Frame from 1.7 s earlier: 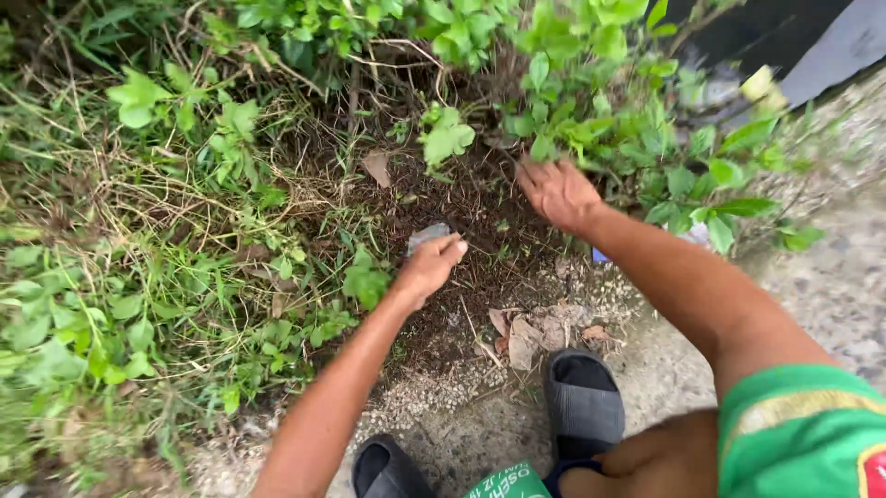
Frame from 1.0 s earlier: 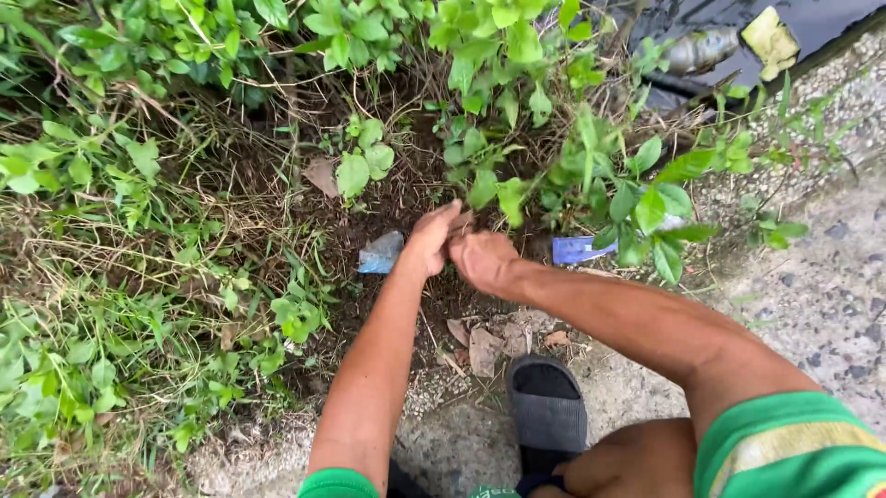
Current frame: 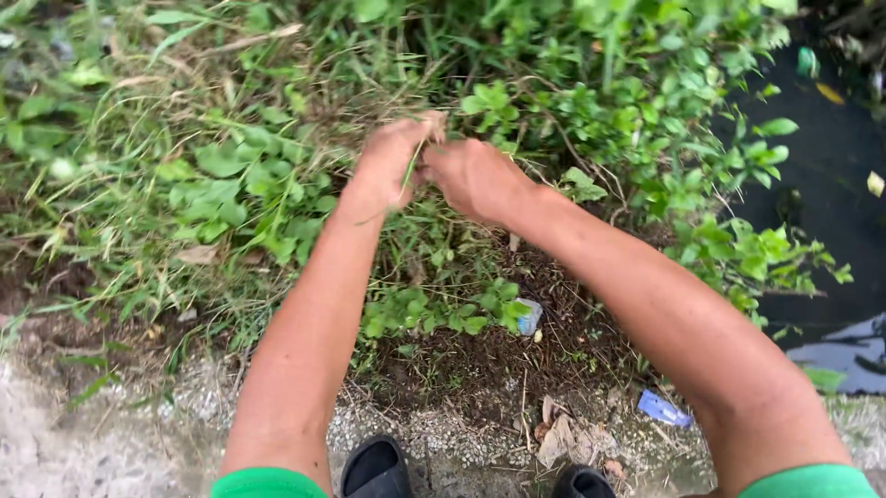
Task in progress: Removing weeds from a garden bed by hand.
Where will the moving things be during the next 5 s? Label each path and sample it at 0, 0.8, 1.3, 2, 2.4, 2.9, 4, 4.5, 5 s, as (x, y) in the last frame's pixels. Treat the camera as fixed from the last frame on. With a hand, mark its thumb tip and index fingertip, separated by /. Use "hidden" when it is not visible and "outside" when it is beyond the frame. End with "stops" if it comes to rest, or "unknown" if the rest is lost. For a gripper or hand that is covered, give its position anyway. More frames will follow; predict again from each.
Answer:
sprig with broad oval leaves: hidden hidden hidden hidden hidden hidden (678, 310) (743, 266) (743, 266)
left hand: (438, 132)/(435, 129) (282, 110)/(255, 103) (470, 188)/(445, 148) (327, 167)/(318, 144) (358, 126)/(344, 98) (598, 258)/(576, 259) (593, 293)/(576, 287) (601, 302)/(593, 298) (605, 337)/(592, 330)
right hand: (437, 175)/(433, 178) (359, 133)/(354, 118) (469, 185)/(473, 180) (417, 140)/(414, 124) (628, 199)/(617, 200) (650, 257)/(651, 249) (618, 330)/(590, 313) (655, 344)/(654, 338) (626, 329)/(614, 349)

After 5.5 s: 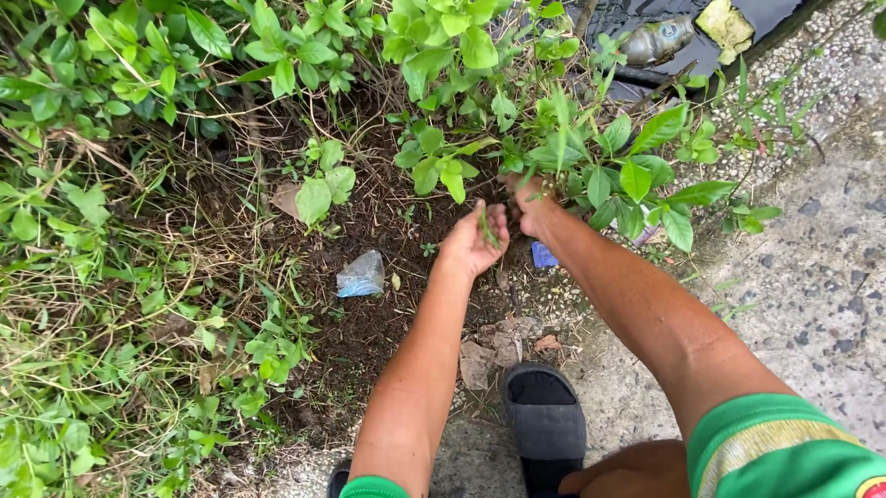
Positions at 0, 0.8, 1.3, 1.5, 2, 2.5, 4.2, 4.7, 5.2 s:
small bunch of thin weed stems: (487, 228) (405, 260) (276, 277) (187, 298) hidden hidden hidden hidden hidden
sprig with broad oval leaves: (439, 163) (439, 163) hidden hidden hidden hidden (428, 241) (422, 277) (483, 292)
left hand: (483, 208)/(493, 209) (391, 250)/(402, 241) (264, 279)/(286, 259) (182, 296)/(202, 275) outside (45, 317)/outside (416, 226)/(421, 209) (406, 273)/(416, 267) (429, 261)/(429, 239)
right hand: (504, 175)/(506, 186) (432, 235)/(432, 246) (274, 299)/(287, 316) (184, 323)/(194, 344) outside (275, 249)/(275, 239) (503, 186)/(512, 178) (482, 224)/(497, 230) (510, 221)/(485, 203)

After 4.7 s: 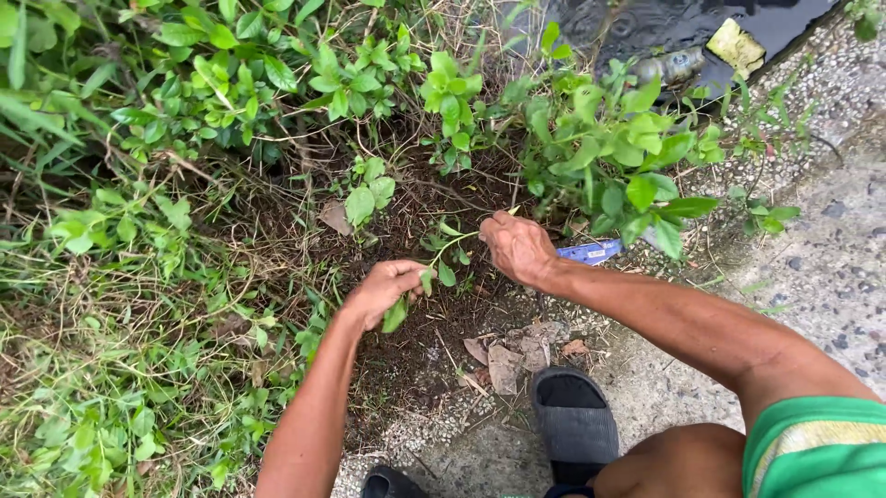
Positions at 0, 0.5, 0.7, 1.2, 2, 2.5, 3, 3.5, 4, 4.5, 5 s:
sprig with broad oval leaves: (432, 266) (483, 276) stops
small weed clump with a glossy leaf: hidden hidden (467, 157) (452, 162) (444, 259) (453, 365) (238, 314) (189, 312) hidden hidden hidden
left hand: (421, 274)/(431, 270) (441, 263)/(441, 245) (450, 250)/(443, 229) (435, 223)/(434, 215) (422, 203)/(437, 201) (426, 312)/(441, 305) (159, 305)/(178, 300) (153, 356)/(104, 366) (434, 276)/(414, 233) (527, 234)/(514, 227) (532, 235)/(527, 219)
right hand: (489, 231)/(503, 235) (514, 227)/(491, 212) (504, 198)/(491, 190) (455, 173)/(461, 153) (447, 241)/(435, 248) (463, 348)/(438, 359) (251, 332)/(225, 331) (470, 287)/(465, 282) (587, 189)/(573, 173) (559, 271)/(555, 252) (600, 194)/(627, 163)

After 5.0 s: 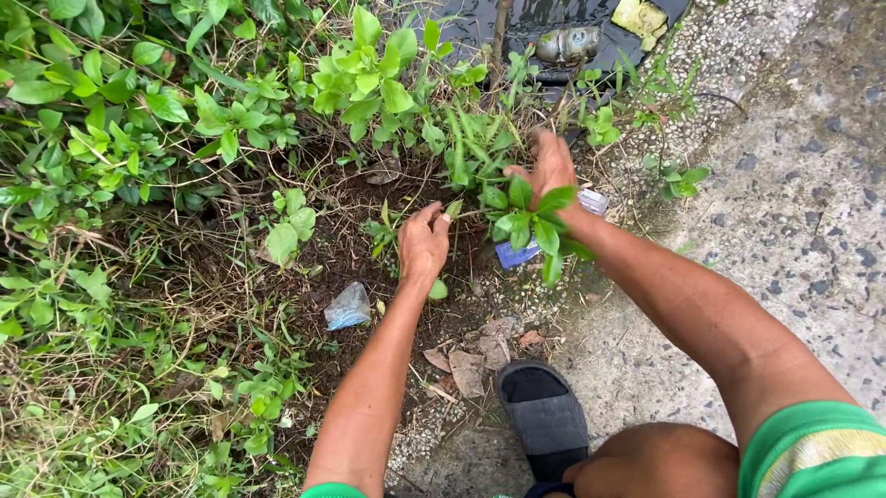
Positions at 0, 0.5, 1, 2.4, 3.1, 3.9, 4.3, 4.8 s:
tuft of narrow-leaved grassy weed: (473, 145) (470, 155) (490, 172) hidden hidden hidden hidden hidden
left hand: (448, 219)/(443, 204) (483, 183)/(452, 148) (446, 190)/(457, 189) outside (298, 330)/(304, 309) (416, 232)/(419, 214) (414, 211)/(384, 178) (445, 208)/(432, 185)
right hand: (508, 166)/(529, 130) (497, 173)/(489, 180) (469, 219)/(463, 230) outside (399, 173)/(403, 171) (475, 228)/(471, 227) (500, 152)/(501, 144) (450, 181)/(444, 187)

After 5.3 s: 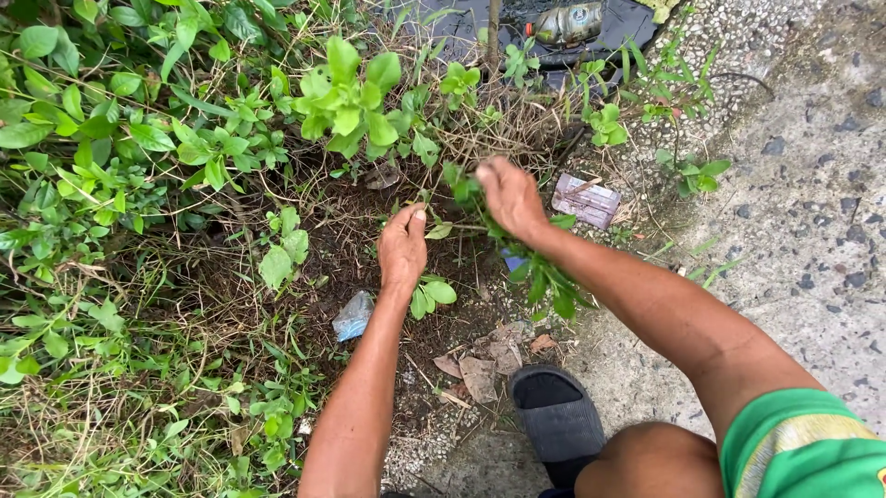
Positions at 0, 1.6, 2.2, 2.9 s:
small tuft of green weed shoots: hidden (459, 147) (205, 273) outside
left hand: (418, 222)/(422, 207) (419, 209)/(411, 195) (232, 264)/(256, 249) outside
right hand: (484, 177)/(477, 177) (457, 149)/(462, 153) (215, 273)/(241, 277) outside

